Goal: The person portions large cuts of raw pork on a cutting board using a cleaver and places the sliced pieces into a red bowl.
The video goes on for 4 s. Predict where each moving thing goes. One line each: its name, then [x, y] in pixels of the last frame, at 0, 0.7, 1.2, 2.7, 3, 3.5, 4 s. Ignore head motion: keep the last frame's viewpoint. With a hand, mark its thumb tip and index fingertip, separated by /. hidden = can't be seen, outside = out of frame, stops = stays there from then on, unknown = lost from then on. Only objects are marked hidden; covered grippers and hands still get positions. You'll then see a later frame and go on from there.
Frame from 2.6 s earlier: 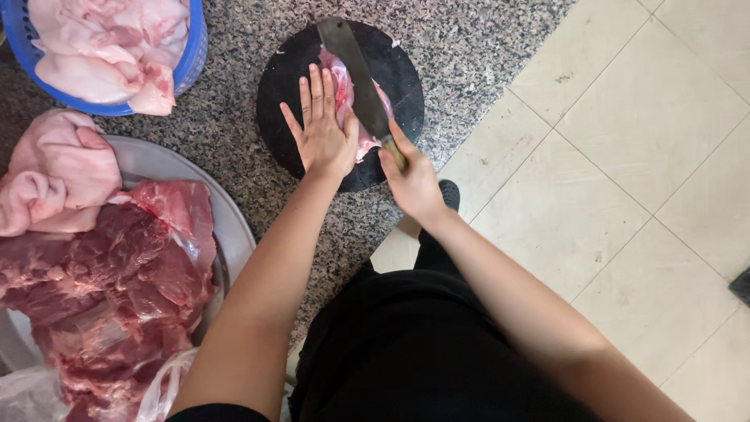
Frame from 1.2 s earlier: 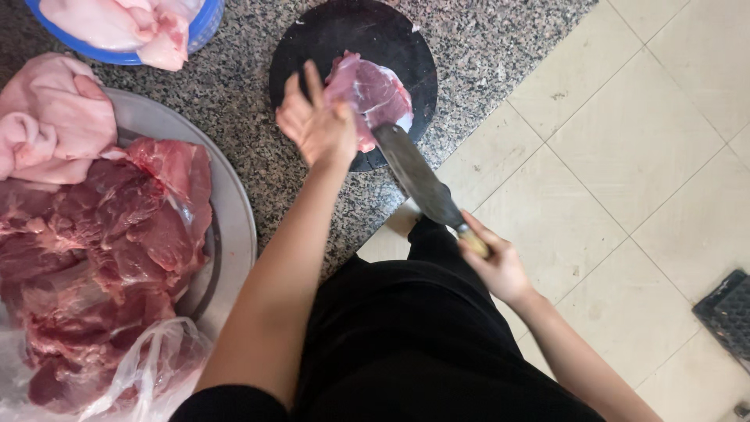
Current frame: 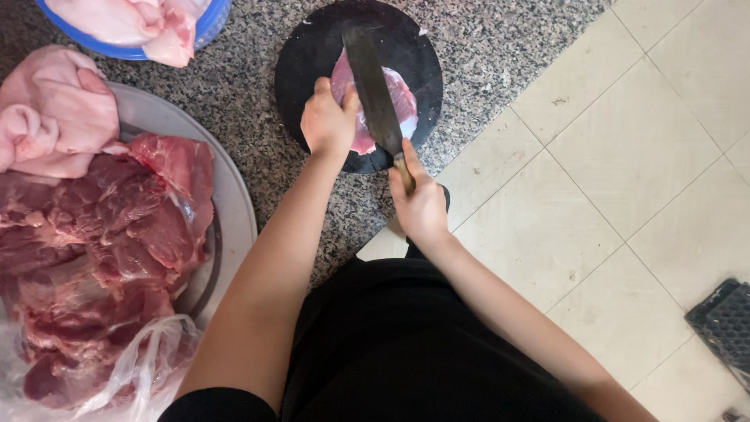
cleaver with wooden handle: [377, 108] [378, 110] [416, 168] [392, 114] [380, 131] [482, 152] [547, 111]
small slice of pork: [370, 103] [373, 108] [365, 109] [348, 115] [350, 121] [381, 120] [417, 109]
left hand: [353, 86]/[333, 91] [344, 94]/[321, 91] [325, 96]/[304, 87] [368, 146]/[365, 140] [362, 171]/[366, 156] [365, 85]/[358, 62] [446, 85]/[430, 79]
right hand: [394, 174]/[409, 142] [394, 177]/[409, 142] [440, 229]/[451, 192] [414, 182]/[427, 146] [412, 197]/[419, 162] [493, 221]/[510, 186] [523, 187]/[551, 158]

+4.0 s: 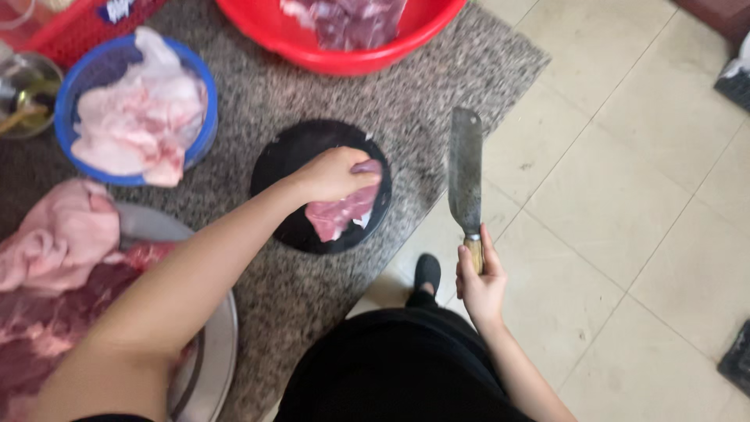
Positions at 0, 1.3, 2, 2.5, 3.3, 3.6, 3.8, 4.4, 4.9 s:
cleaver with wooden handle: [466, 188] [190, 275] [128, 362] [160, 390] [99, 416] [149, 398] [160, 385] [196, 340] [199, 338]
small slice of pork: [345, 202] [277, 70] hidden hidden hidden hidden hidden hidden hidden
large cut of raw pork: [53, 328] [53, 328] [86, 386] [49, 394] [100, 376] [122, 357] [113, 367] [80, 410] [80, 410]
left hand: [377, 179]/[368, 176] [133, 377]/[138, 375] outside outside outside outside outside outside outside
right hand: [462, 251]/[482, 224] [252, 314]/[241, 275] [191, 401]/[185, 355] outside/[207, 382] outside outside outside [221, 397]/[225, 383] [216, 395]/[226, 368]

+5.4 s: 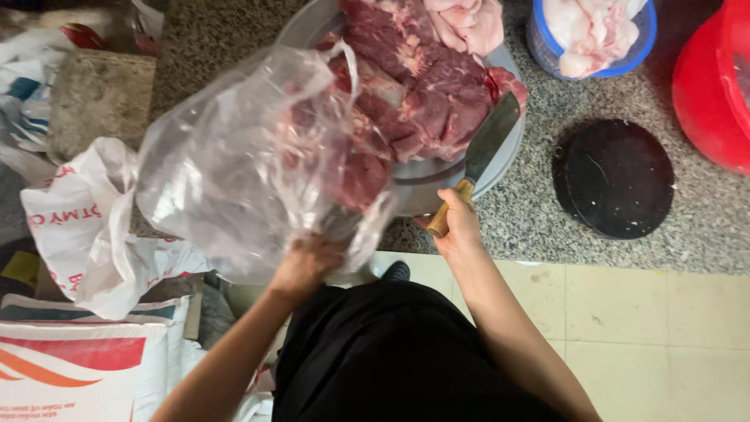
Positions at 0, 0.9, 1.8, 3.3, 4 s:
cleaver with wooden handle: [483, 156] [510, 161] [472, 142] [272, 136] [388, 109]
clear plastic bag: [252, 170] [149, 77] [225, 77] [161, 68] [175, 89]
left hand: [328, 267]/[340, 263] [87, 128]/[94, 113] [210, 111]/[193, 66] [214, 130]/[213, 82] [211, 216]/[248, 131]
right hand: [441, 191]/[445, 184] [463, 187]/[464, 183] [402, 197]/[418, 189] [312, 185]/[293, 141] [388, 185]/[410, 153]

